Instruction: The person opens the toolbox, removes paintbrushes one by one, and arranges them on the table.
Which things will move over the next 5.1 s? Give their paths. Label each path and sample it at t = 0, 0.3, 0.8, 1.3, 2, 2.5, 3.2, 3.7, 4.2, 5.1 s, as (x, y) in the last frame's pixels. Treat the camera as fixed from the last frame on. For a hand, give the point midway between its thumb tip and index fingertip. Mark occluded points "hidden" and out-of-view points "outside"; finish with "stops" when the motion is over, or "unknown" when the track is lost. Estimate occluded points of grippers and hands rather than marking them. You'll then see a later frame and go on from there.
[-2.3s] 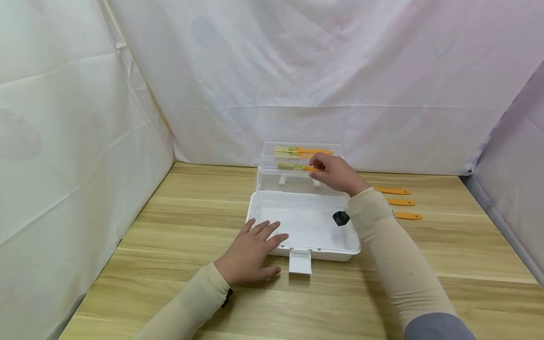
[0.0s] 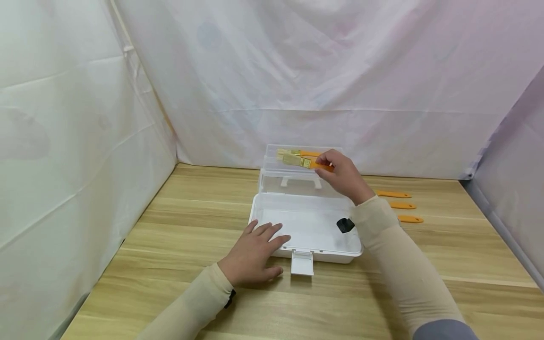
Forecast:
orange-handled paintbrush: hidden (311, 166) (320, 170) (337, 180) (363, 196) (381, 205) (391, 222) (391, 227) stops

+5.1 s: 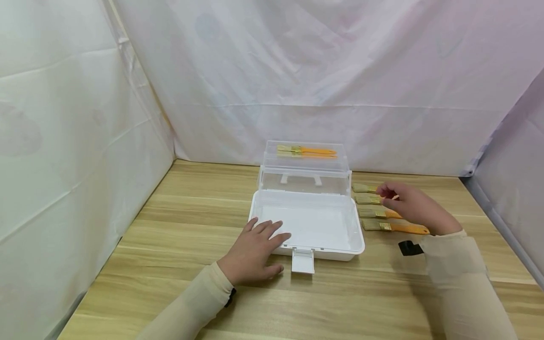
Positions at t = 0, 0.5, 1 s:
right hand: (382, 199) (369, 178) (347, 164)

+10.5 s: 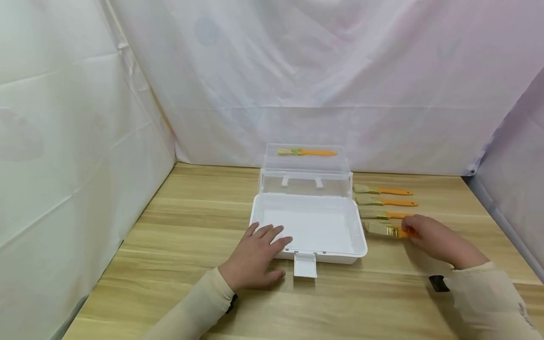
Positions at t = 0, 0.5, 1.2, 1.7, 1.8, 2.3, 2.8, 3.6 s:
orange-handled paintbrush: (402, 232) (402, 245) stops
right hand: (408, 237) (410, 246) (410, 245) (406, 230) (403, 223) (386, 197) (371, 180) unknown

